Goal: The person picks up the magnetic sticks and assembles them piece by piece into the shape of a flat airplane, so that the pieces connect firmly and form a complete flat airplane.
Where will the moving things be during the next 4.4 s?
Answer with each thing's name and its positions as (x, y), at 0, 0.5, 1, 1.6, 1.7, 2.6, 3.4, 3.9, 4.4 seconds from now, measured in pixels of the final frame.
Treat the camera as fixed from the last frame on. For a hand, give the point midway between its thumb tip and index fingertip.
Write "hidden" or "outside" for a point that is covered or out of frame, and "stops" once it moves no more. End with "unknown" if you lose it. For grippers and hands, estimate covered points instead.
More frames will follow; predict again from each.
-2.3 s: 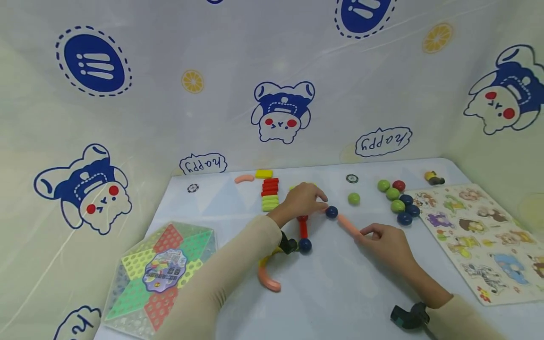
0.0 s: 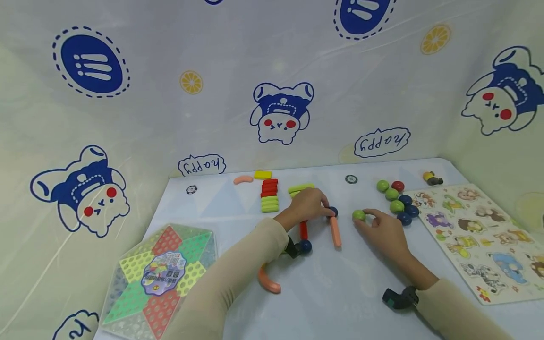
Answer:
green magnetic ball: (359, 217) (349, 256) (344, 255) (338, 249) stops
short lime green magnetic stick: (269, 209) (269, 209) (269, 209) (269, 209) (269, 209) (268, 208) (283, 204) (318, 244) (322, 248)
left hand: (331, 214) (331, 214) (327, 216) (306, 247) stops
right hand: (358, 218) (347, 258) (343, 258) (338, 253) (336, 253) (272, 207) (287, 208) (322, 248) (325, 251)

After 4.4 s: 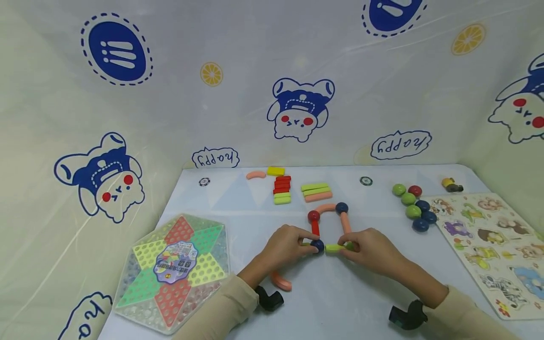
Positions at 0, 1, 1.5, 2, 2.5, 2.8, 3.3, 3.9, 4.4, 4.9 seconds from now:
short lime green magnetic stick: (282, 200) (282, 200) (282, 200) (280, 201) (281, 200) (284, 201) (296, 213) (309, 281) (302, 287) (303, 284)
left hand: (317, 248) (288, 286) (288, 287) (287, 288) (288, 289) (288, 289) (289, 289) stops
right hand: (338, 252) (361, 234) (310, 204) (282, 205) (286, 204) (287, 205) (301, 220) (314, 285) (307, 291) (317, 277)

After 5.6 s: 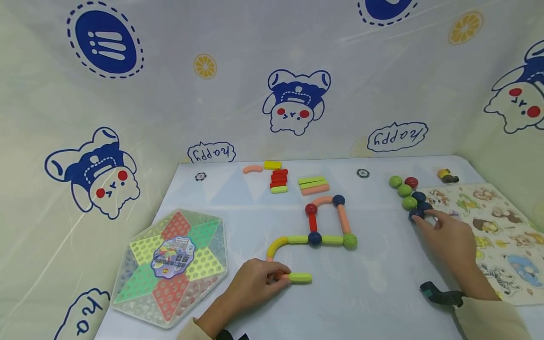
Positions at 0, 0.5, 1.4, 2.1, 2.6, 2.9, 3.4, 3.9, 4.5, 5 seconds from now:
dark blue magnetic ball: (416, 215) (417, 216) (323, 268) (319, 274) stops
short lime green magnetic stick: (279, 190) (279, 190) (279, 190) (279, 190) (279, 190) (279, 190) (279, 190) (278, 190) (287, 195) (334, 252)
right hand: (422, 218) (420, 218) (323, 271) (318, 277) (318, 269) (318, 227) (287, 192) (279, 192) (288, 198) (335, 257)

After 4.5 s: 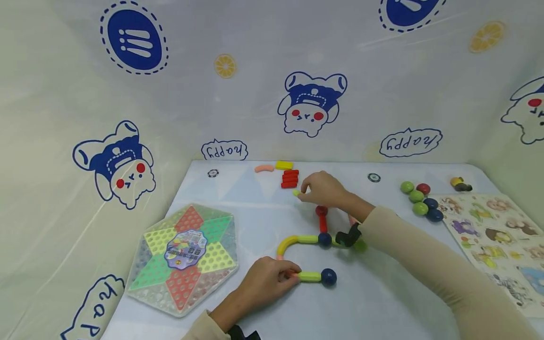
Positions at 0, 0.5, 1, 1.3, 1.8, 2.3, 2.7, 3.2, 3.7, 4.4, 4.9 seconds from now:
short lime green magnetic stick: (299, 195) (345, 253) (344, 289) (335, 300) (329, 298) stops
dark blue magnetic ball: (434, 215) (434, 215) (434, 215) (434, 215) (434, 215) (434, 215) (434, 215) (437, 214) (439, 215) (363, 271) (335, 324)
left hand: (300, 279) (308, 277) (330, 276) stops
right hand: (300, 198) (345, 258) (346, 294) (334, 301) (329, 308) (330, 308) (332, 310) (429, 213) (439, 214) (365, 272) (336, 326)

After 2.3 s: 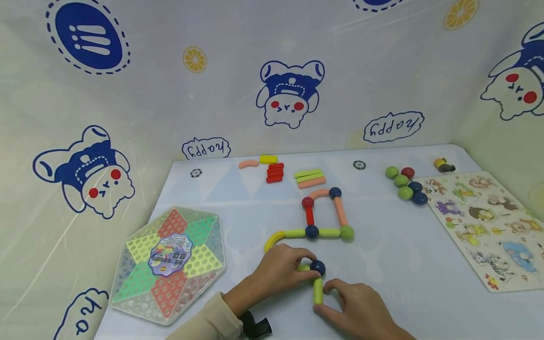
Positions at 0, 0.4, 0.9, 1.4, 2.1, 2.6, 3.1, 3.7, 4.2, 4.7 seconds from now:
dark blue magnetic ball: (420, 198) (420, 198) (420, 200) (423, 199) (350, 262) (323, 318) (323, 315) (322, 314) (321, 315) (317, 315)
left hand: (318, 270) (318, 270) (317, 270) (317, 271) (317, 270) (317, 269) (317, 269) (323, 311) (322, 316) (316, 316)
right hand: (317, 302) (320, 304) (412, 199) (423, 199) (351, 263) (323, 321) (321, 317) (340, 262) (295, 186) (253, 165)

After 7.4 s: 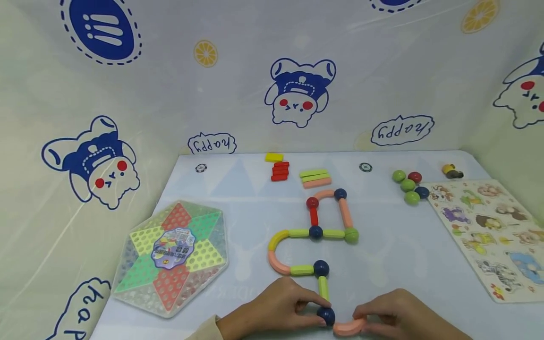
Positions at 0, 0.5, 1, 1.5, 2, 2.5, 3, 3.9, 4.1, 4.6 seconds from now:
green magnetic ball: (411, 198) (411, 198) (411, 198) (411, 198) (412, 198) (409, 206) (374, 277) (367, 304) (367, 307) (368, 309)
left hand: (327, 317) (331, 322) stops
right hand: (360, 325) (360, 323) (369, 301) (410, 215) (413, 196) (411, 208) (378, 277) (366, 305) (367, 307) (360, 260)

